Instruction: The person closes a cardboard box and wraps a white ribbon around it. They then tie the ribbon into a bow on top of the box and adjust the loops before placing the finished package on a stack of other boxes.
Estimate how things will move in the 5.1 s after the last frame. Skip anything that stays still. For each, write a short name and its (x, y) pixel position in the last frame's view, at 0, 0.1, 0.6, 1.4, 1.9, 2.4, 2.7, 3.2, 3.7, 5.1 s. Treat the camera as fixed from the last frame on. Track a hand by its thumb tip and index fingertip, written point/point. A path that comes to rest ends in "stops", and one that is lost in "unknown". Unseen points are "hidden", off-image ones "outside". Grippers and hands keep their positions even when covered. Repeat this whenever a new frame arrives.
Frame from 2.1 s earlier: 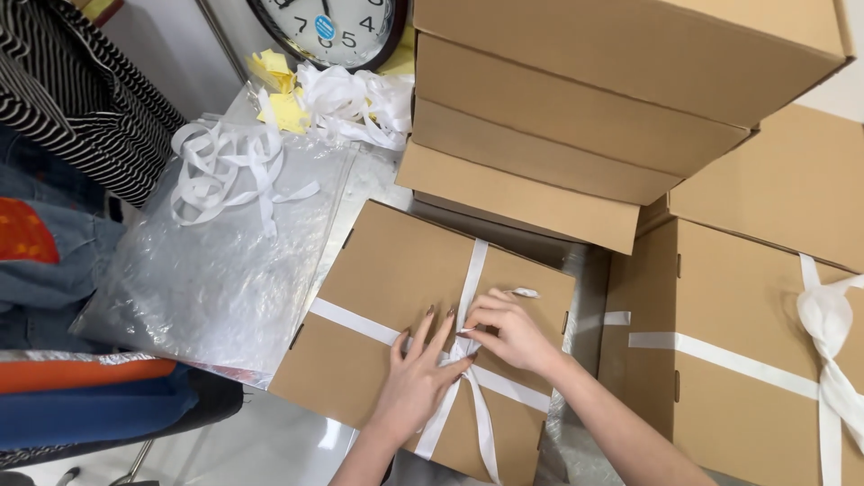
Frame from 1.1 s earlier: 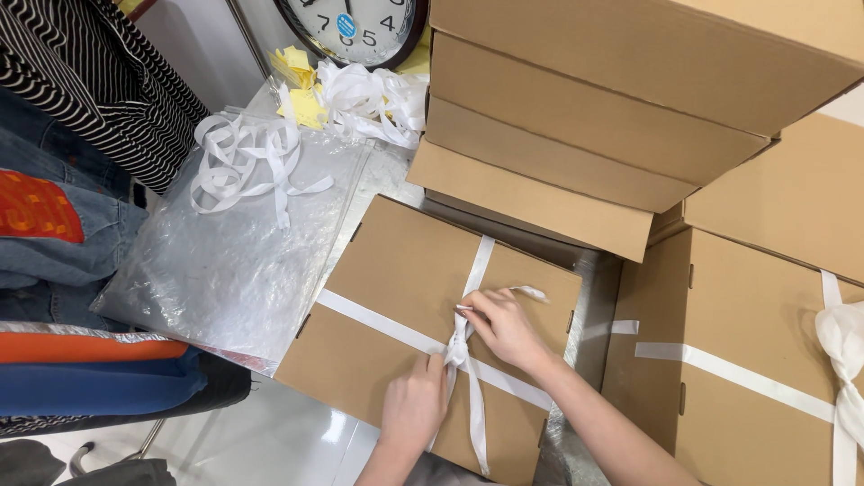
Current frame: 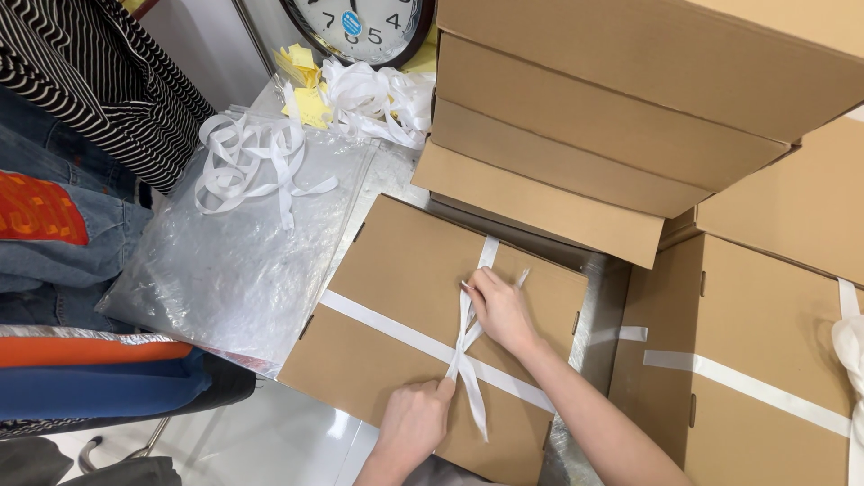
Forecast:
left hand: (430, 401)/(436, 405) (427, 405)/(435, 408) (420, 423)/(430, 417) (412, 397)/(421, 394) (403, 376)/(404, 379) (469, 362)/(484, 343) (468, 360)/(485, 341) (452, 361)/(483, 341) (451, 361)/(483, 339) (465, 358)/(480, 338)
right hand: (470, 286)/(478, 294) (472, 285)/(478, 294) (470, 280)/(479, 290) (447, 351)/(479, 388) (469, 375)/(493, 399) (480, 377)/(495, 404) (481, 378)/(507, 403) (478, 387)/(507, 410) (492, 399)/(519, 418) (513, 301)/(520, 311)

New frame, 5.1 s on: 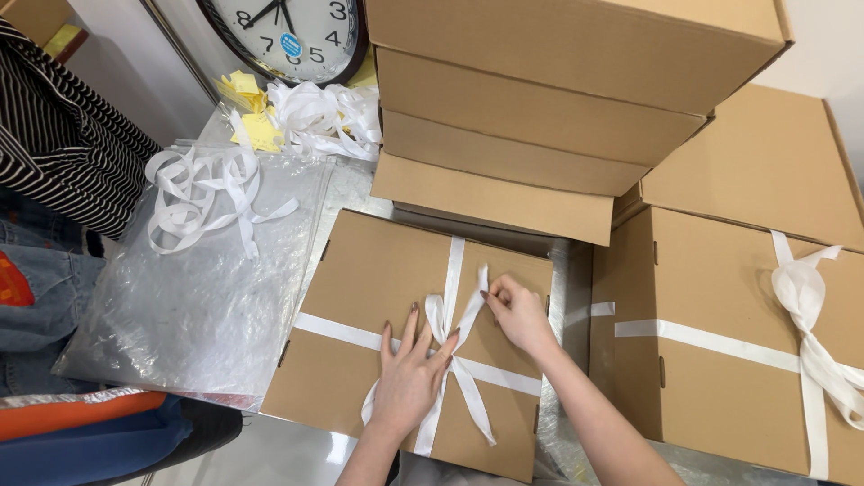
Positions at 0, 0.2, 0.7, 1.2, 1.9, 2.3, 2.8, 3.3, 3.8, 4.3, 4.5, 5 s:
brown cardboard box: (419, 337) (419, 337) (419, 337) (410, 339) (416, 372) (439, 462) outside outside outside outside outside outside
white ribbon: (444, 356) (443, 356) (442, 354) (430, 356) (440, 380) (474, 466) outside outside outside outside outside outside
left hand: (446, 357)/(458, 335) (440, 359)/(448, 326) (297, 321)/(276, 288) (289, 341)/(293, 354) (290, 385)/(302, 377) (302, 485)/(310, 466) outside outside outside outside outside outside
right hand: (486, 294)/(493, 303) (490, 303)/(502, 284) (490, 356)/(495, 306) (505, 398)/(509, 390) (530, 411)/(517, 402) outside/(551, 483) outside outside outside outside outside outside

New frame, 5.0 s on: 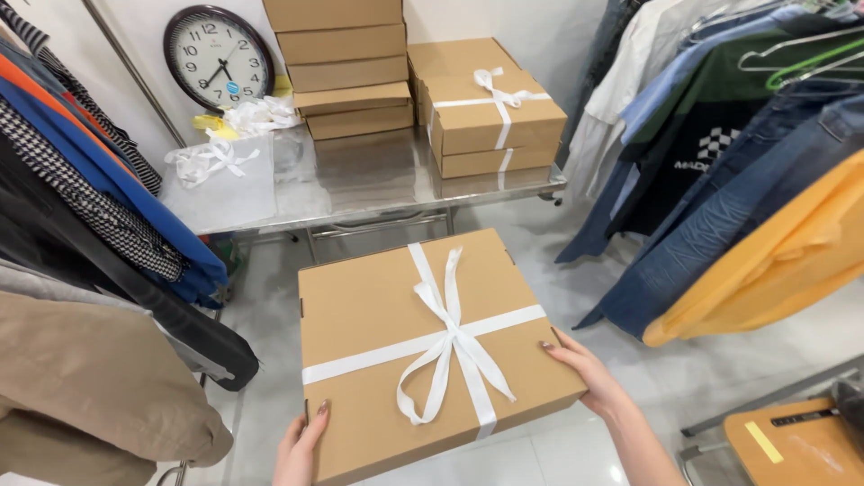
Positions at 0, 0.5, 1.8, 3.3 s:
brown cardboard box: (429, 351) (547, 311) (524, 52) (495, 66)
white ribbon: (454, 331) (572, 295) (534, 43) (511, 59)
left hand: (324, 405)/(333, 408) (458, 348)/(448, 355) (481, 53)/(479, 70) (471, 69)/(453, 63)
right hand: (547, 347)/(535, 326) (671, 317)/(652, 299) (583, 53)/(574, 54) (526, 61)/(533, 55)

